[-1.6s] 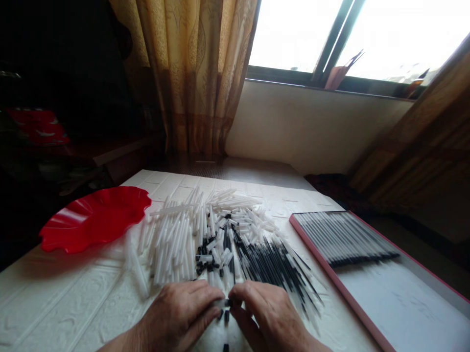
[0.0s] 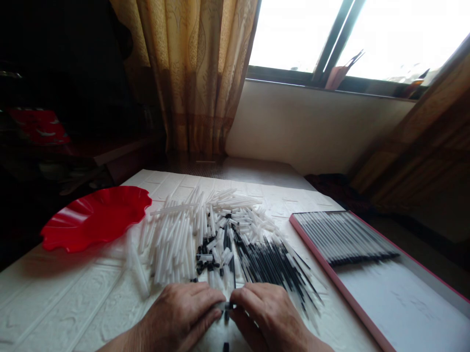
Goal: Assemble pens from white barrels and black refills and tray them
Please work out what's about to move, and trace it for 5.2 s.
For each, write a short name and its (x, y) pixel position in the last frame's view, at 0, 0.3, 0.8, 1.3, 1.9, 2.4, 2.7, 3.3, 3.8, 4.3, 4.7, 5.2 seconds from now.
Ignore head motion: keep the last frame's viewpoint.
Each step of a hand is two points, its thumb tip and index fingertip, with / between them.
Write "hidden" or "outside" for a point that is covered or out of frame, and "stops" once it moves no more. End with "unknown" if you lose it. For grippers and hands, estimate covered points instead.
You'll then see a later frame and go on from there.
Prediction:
translucent white pen barrel: (220, 306) (220, 306) (225, 271) (201, 295) (210, 289) (219, 298) (220, 297) (222, 305) (222, 310) (222, 312) (228, 296) (230, 289)
clear pen cap: hidden hidden hidden hidden hidden (247, 302) (247, 300) (235, 305) (231, 309) (230, 312) (246, 290) (243, 281)
left hand: (216, 309)/(226, 307) (218, 307)/(225, 302) (202, 266)/(203, 264) (199, 272)/(209, 279) (215, 294)/(216, 301) (214, 305)/(221, 307) (214, 303)/(221, 304) (215, 309)/(217, 314) (216, 314)/(215, 321) (217, 316)/(214, 327) (222, 303)/(229, 308) (227, 296)/(227, 305)
right hand: (236, 303)/(238, 316) (233, 305)/(233, 312) (257, 280)/(258, 290) (239, 309)/(231, 310) (247, 315)/(239, 308) (252, 306)/(248, 307) (252, 304)/(247, 305) (245, 309)/(231, 305) (238, 307)/(226, 305) (236, 312)/(224, 314) (244, 303)/(237, 287) (235, 290)/(231, 283)

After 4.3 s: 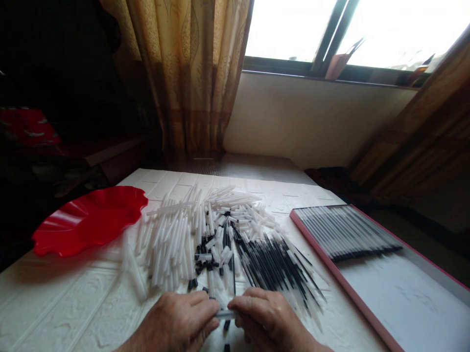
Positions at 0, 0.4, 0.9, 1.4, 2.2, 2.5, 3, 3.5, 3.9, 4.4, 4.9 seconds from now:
translucent white pen barrel: (222, 314) (228, 298) (230, 291) (235, 293) (305, 255) (369, 216) (352, 222) (350, 223) hidden hidden hidden
clear pen cap: (230, 314) (246, 292) (243, 282) (247, 280) (326, 221) hidden hidden hidden hidden hidden hidden
left hand: (217, 319)/(215, 329) (221, 305)/(229, 310) (226, 299)/(228, 306) (230, 313)/(222, 322) unknown
right hand: (236, 315)/(225, 316) (244, 306)/(237, 289) (234, 294)/(231, 284) (255, 271)/(238, 282) (327, 229)/(293, 227) (353, 203)/(351, 203) (334, 211)/(335, 208) (333, 213)/(334, 208) (339, 214)/(335, 212) (251, 257)/(244, 261) (251, 285)/(254, 287)

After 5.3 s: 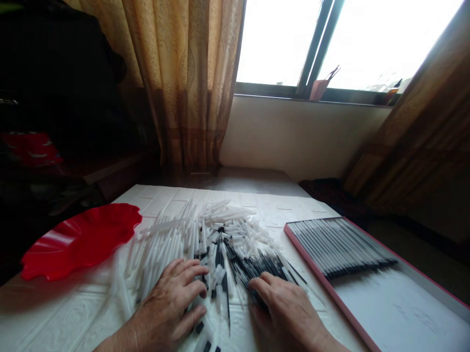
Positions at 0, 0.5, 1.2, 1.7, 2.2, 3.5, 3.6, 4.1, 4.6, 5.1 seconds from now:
black pen refill: hidden hidden (241, 302) (262, 272) (258, 268) (284, 249) (287, 248) (291, 249) (288, 251) (297, 260)
left hand: (195, 304)/(203, 299) (191, 304)/(200, 301) (185, 284)/(201, 285) (193, 309)/(206, 310) (193, 300)/(199, 297) (193, 269)/(199, 273) (193, 260)/(201, 263) (197, 258)/(199, 253) (204, 249)/(207, 240) (219, 284)/(227, 277)
right hand: (263, 305)/(253, 300) (244, 323)/(241, 328) (265, 329)/(247, 317) (252, 291)/(254, 298) (249, 284)/(249, 292) (273, 255)/(268, 255) (275, 255)/(270, 255) (280, 254)/(274, 254) (275, 257)/(268, 255) (279, 265)/(274, 265)

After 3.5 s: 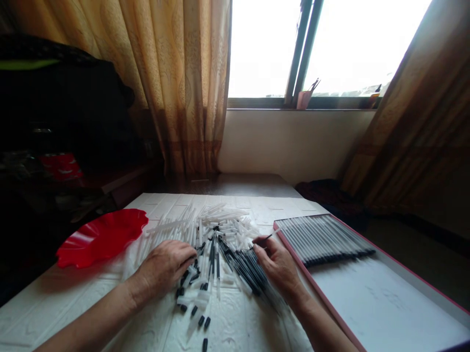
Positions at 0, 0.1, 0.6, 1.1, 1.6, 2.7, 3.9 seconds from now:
translucent white pen barrel: hidden hidden hidden hidden (207, 250) (169, 280) (202, 297)
left hand: (190, 258)/(195, 262) (190, 251)/(197, 254) (195, 252)/(197, 247) (201, 244)/(204, 237) (208, 264)/(215, 260) (173, 261)/(185, 256) (194, 305)/(209, 288)
right hand: (254, 244)/(252, 246) (255, 243)/(253, 245) (258, 242)/(256, 244) (255, 245)/(252, 246) (252, 248)/(251, 249) (208, 311)/(198, 308) (220, 287)/(212, 287)

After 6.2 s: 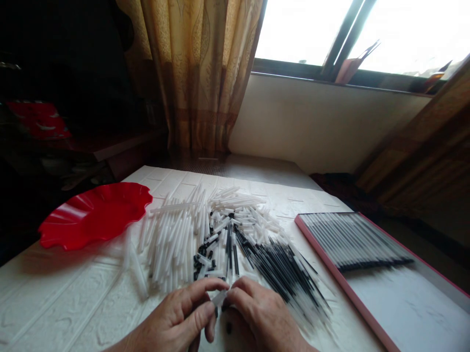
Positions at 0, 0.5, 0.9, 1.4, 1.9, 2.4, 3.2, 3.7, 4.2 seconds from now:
translucent white pen barrel: (217, 301) (219, 306) (218, 309) (217, 315) (218, 327) (214, 320) (215, 320) (216, 321) (217, 327)
black pen end plug: hidden (234, 296) (234, 304) (233, 309) (233, 312) (233, 314) (232, 316) (232, 316) hidden
left hand: (216, 302)/(227, 290) (221, 313)/(235, 299) (223, 315)/(233, 299) (226, 320)/(241, 326) (225, 333)/(240, 338) (221, 328)/(235, 331) (221, 327)/(233, 330) (223, 325)/(238, 328) (223, 336)/(240, 336)
right hand: (235, 303)/(228, 305) (240, 298)/(229, 297) (240, 304)/(227, 303) (237, 309)/(225, 310) (232, 307)/(245, 332) (238, 313)/(234, 320) (235, 314)/(236, 324) (237, 318)/(233, 316) (233, 314)/(243, 338)

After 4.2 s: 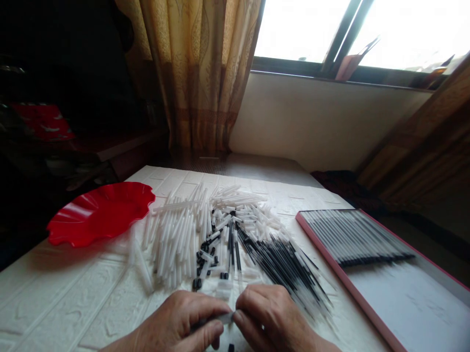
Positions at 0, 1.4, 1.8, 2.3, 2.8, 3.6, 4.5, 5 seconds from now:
translucent white pen barrel: (220, 319) (208, 282) (209, 273) (220, 291) (218, 291) (219, 296) (220, 306) (222, 311)
clear pen cap: hidden hidden hidden (250, 273) (250, 274) (241, 287) (230, 303) (229, 309)
left hand: (226, 327)/(242, 327) (204, 259)/(209, 264) (208, 270)/(215, 282) (222, 301)/(228, 293) (219, 301)/(227, 290) (217, 306)/(235, 293) (215, 311)/(226, 311) (220, 320)/(227, 327)
right hand: (234, 307)/(245, 330) (229, 320)/(240, 346) (262, 266)/(256, 270) (261, 276)/(251, 275) (258, 277)/(251, 275) (248, 287)/(234, 287) (240, 304)/(228, 310) (237, 308)/(230, 320)

